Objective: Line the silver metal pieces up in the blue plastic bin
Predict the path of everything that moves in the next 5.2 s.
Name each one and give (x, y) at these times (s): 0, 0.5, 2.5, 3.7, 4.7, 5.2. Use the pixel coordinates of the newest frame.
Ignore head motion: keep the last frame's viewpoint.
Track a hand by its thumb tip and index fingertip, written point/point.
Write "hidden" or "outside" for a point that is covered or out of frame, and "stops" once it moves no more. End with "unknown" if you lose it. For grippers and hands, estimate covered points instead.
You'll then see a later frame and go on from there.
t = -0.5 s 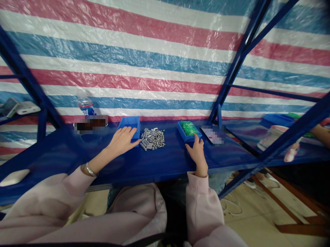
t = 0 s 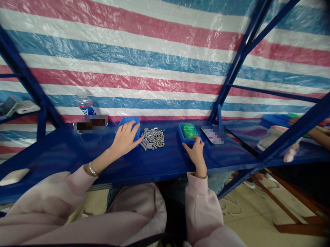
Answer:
blue plastic bin: (189, 133) (187, 134) (177, 133) (187, 132) (179, 131) (179, 133)
pile of green plastic pieces: (189, 130) (188, 131) (176, 130) (181, 133) (176, 139) (175, 143)
left hand: (143, 136)/(139, 124) (168, 153)/(169, 141) (167, 150)/(174, 139) (168, 151)/(169, 143) stops
right hand: (184, 143)/(192, 137) (183, 141)/(191, 138) (180, 139)/(187, 132) (183, 141)/(196, 134) (182, 144)/(186, 131) (183, 146)/(183, 131)

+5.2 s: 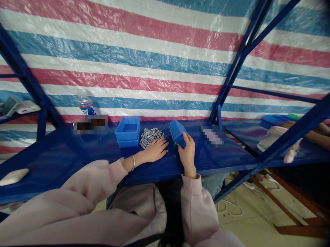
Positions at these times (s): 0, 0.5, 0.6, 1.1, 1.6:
blue plastic bin: (178, 133) (178, 133) (179, 133) (184, 129) (188, 127)
right hand: (183, 146)/(182, 132) (183, 145)/(182, 132) (183, 145)/(182, 132) (186, 142)/(189, 131) (187, 140)/(194, 130)

